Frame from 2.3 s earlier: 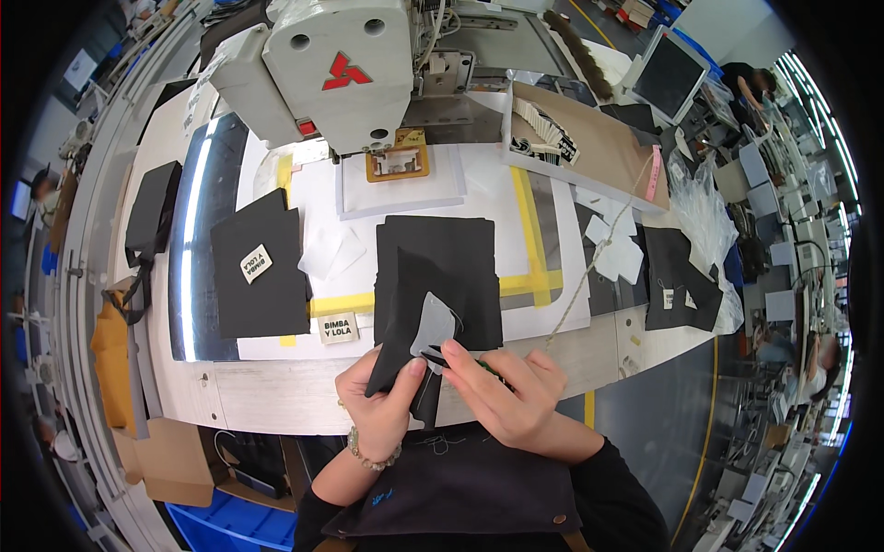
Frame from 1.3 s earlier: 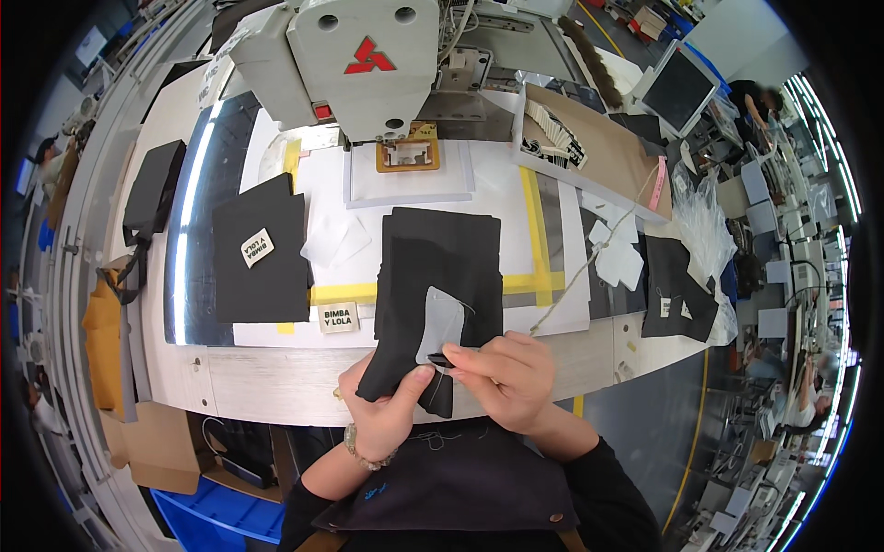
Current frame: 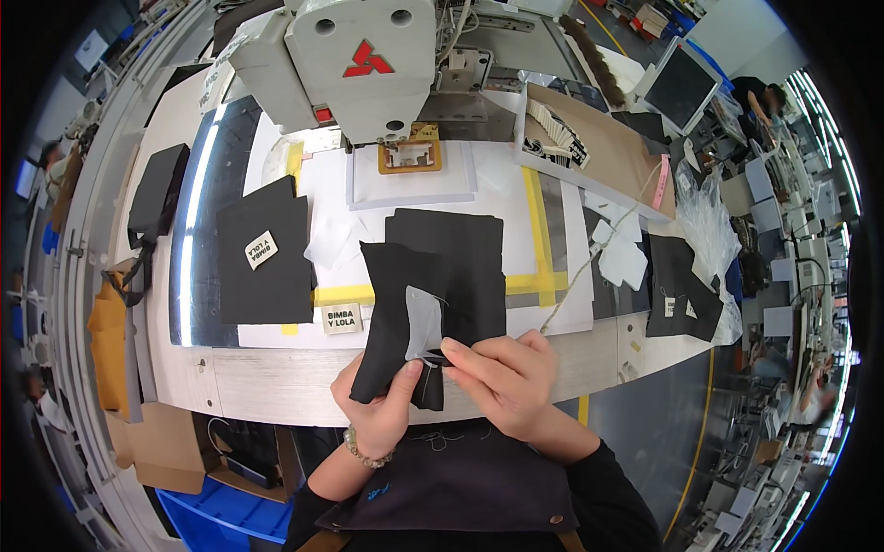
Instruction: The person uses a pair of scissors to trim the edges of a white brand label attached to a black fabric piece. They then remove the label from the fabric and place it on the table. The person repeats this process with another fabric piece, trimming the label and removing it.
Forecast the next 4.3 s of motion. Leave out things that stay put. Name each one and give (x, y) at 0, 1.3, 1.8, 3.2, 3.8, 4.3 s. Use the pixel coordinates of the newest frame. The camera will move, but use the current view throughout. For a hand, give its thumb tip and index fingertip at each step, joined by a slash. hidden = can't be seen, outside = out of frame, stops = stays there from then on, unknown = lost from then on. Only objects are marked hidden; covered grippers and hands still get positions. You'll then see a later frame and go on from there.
black fabric piece: (401, 320) (411, 324) (418, 329) (403, 337) (403, 344) (405, 352)
green-handled thread snips: (449, 362) (459, 358) (453, 348) (487, 360) (485, 362) (473, 363)
translucent white backing sheet: (423, 322) (440, 325) (449, 327) (425, 315) (416, 322) (419, 329)
left hand: (414, 360)/(406, 364) (426, 362)/(418, 369) (430, 366)/(424, 368) (429, 349)/(409, 330) (429, 356)/(404, 336) (433, 362)/(405, 334)
right hand: (452, 369)/(450, 344) (455, 367)/(454, 342) (458, 352)/(448, 331) (471, 364)/(469, 337) (473, 365)/(458, 344) (459, 363)/(452, 343)

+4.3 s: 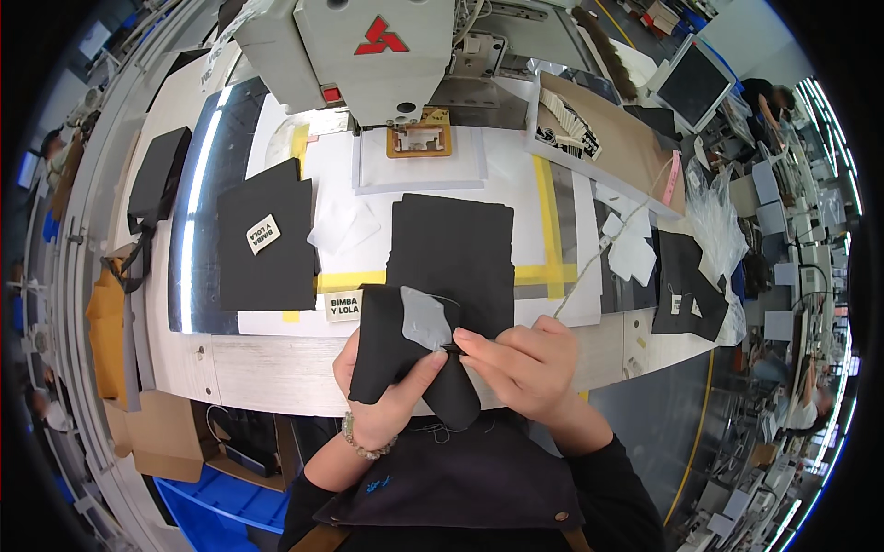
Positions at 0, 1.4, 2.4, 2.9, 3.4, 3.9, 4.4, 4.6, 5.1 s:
green-handled thread snips: (481, 355) (497, 354) (490, 354) (482, 352) (483, 352) (498, 357) (498, 358) (492, 348) (493, 360)
right hand: (465, 355)/(460, 334) (491, 354)/(473, 343) (478, 356)/(472, 336) (482, 361)/(475, 335) (482, 361)/(475, 334) (488, 362)/(469, 344) (491, 355)/(472, 340) (481, 350)/(476, 331) (482, 366)/(474, 338)

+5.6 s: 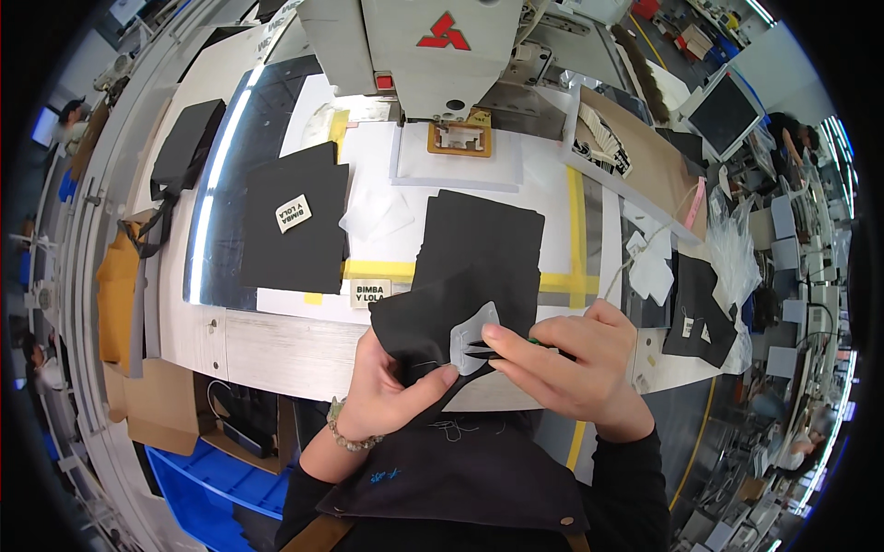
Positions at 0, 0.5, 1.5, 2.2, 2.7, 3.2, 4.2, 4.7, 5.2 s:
black fabric piece: (435, 328) (435, 339) (441, 345) (447, 343) (446, 335) (457, 333) (454, 354) stops
green-handled thread snips: (514, 351) (513, 356) (517, 362) (522, 367) (559, 311) (572, 329) (552, 348) (541, 353) (546, 364)
translucent white backing sheet: (472, 338) (473, 345) (481, 353) (488, 353) (481, 348) (485, 348) (471, 333) (464, 338) (475, 337)
left hand: (452, 377)/(439, 314) (451, 384)/(442, 312) (459, 389)/(461, 324) (458, 390)/(456, 318) (448, 379)/(456, 306) (457, 381)/(459, 307) (483, 354)/(464, 284) (475, 362)/(461, 297) (483, 362)/(471, 300)
right hand: (503, 359)/(491, 329) (502, 365)/(487, 339) (515, 370)/(490, 349) (515, 368)/(484, 373) (525, 338)/(502, 291) (521, 352)/(529, 344) (534, 360)/(545, 329) (526, 361)/(527, 341) (528, 362)/(526, 353)

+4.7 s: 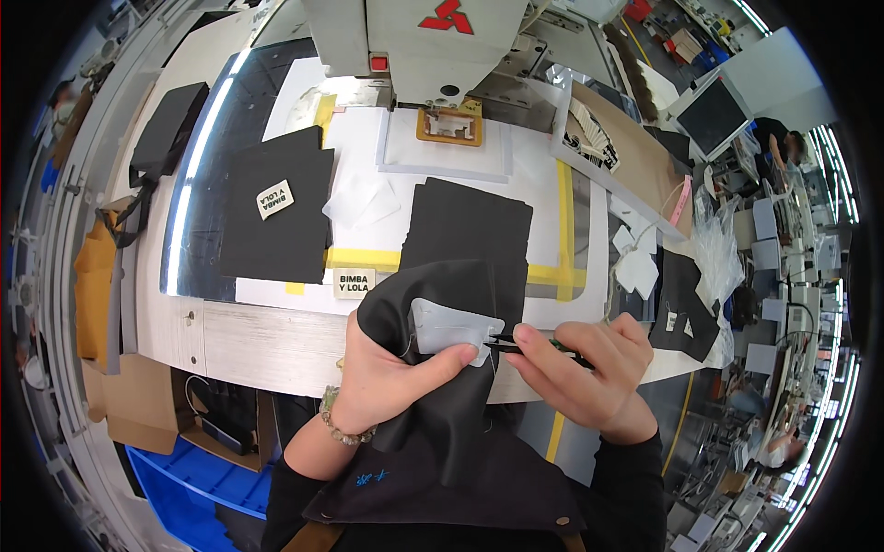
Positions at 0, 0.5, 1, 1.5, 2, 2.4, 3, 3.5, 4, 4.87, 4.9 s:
black fabric piece: (439, 352) (446, 350) (458, 312) (482, 318) (449, 296) (457, 296) (461, 313) (457, 292) (464, 294) stops
green-handled thread snips: (536, 345) (540, 356) (530, 235) (506, 250) (499, 262) (506, 248) (508, 259) (530, 360) (526, 348) (531, 354) (530, 354)
translucent white backing sheet: (456, 330) (467, 329) (477, 306) (478, 317) (467, 336) (450, 327) (436, 326) (445, 331) (416, 314) (428, 323) (428, 323)
left hand: (468, 355)/(453, 287) (476, 354)/(463, 291) (475, 319)/(409, 228) (459, 317)/(473, 305) (438, 331)/(456, 323) (427, 349)/(446, 332) (428, 343)/(452, 329) (420, 349)/(438, 324) (433, 351)/(451, 330) (444, 358)/(459, 337) (444, 359)/(460, 338)
right hand: (519, 354)/(523, 332) (522, 354)/(521, 345) (487, 281)/(500, 274) (469, 267)/(485, 278) (453, 276)/(470, 282) (467, 265)/(484, 275) (461, 282)/(477, 278) (550, 350)/(523, 345) (544, 345)/(520, 335) (552, 353)/(526, 340) (552, 354)/(527, 340)

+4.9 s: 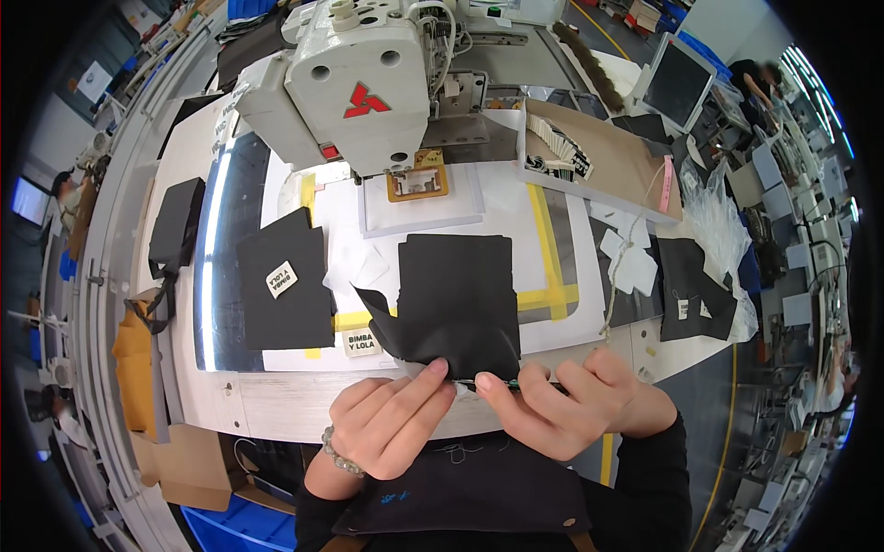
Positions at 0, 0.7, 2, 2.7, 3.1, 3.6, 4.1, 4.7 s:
black fabric piece: (445, 341) (439, 338) (499, 208) (462, 283) (464, 289) (466, 289) (460, 290) (456, 289)
green-handled thread snips: (503, 384) (481, 329) (533, 289) (493, 261) (485, 271) stops
translucent white backing sheet: (414, 370) (450, 369) (359, 338) (351, 335) stops
white BIMBA Y LOLA label: hidden hidden (485, 214) (463, 311) (463, 316) (464, 313) (454, 332) (453, 393)
left hand: (433, 398)/(440, 379) (435, 386)/(447, 366) (351, 330)/(341, 322) (463, 325)/(470, 295) (459, 315)/(454, 300) (457, 322)/(458, 317) (450, 362)/(443, 331) (463, 400)/(467, 371)
right hand: (526, 380)/(495, 372) (451, 363)/(465, 347) (522, 248)/(506, 243) (485, 268)/(480, 244) (470, 280)/(475, 244) stops

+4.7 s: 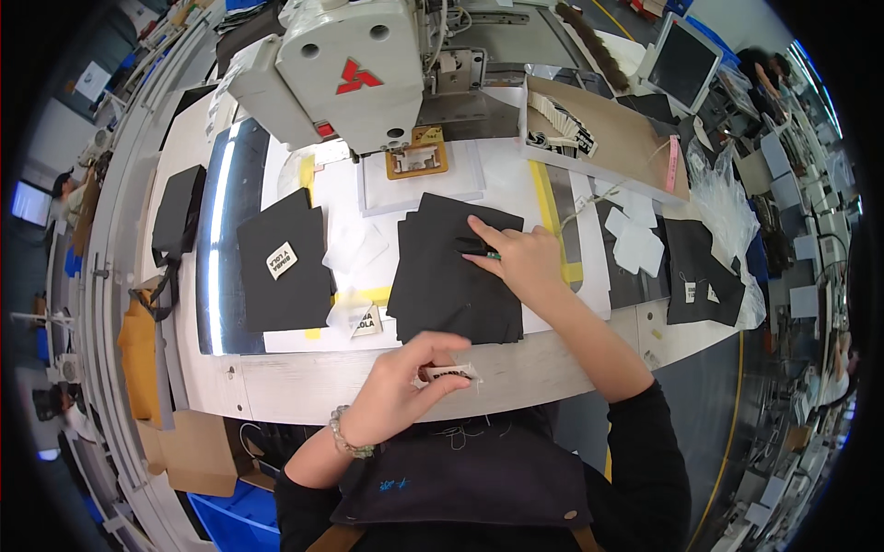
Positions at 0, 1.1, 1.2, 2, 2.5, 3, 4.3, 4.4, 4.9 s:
green-handled thread snips: (488, 254) (577, 251) stops
white BIMBA Y LOLA label: (450, 374) (452, 347) (446, 346) (441, 342) (443, 329) (480, 302) (474, 330) (475, 331) (477, 344)
left hand: (461, 382)/(464, 351) (443, 350)/(440, 333) (446, 359)/(438, 337) (438, 370)/(452, 359) (420, 390)/(421, 390) (421, 425)/(422, 428) (458, 363)/(460, 353) (459, 366)/(463, 358) (438, 349)/(437, 343)
right hand: (470, 264)/(475, 220) (462, 352)/(456, 350) (462, 351)/(456, 350) (454, 341)/(460, 349) (465, 330)/(474, 326) (496, 308)/(482, 304) (481, 353)/(500, 310) (476, 352)/(493, 304) (461, 345)/(461, 331)

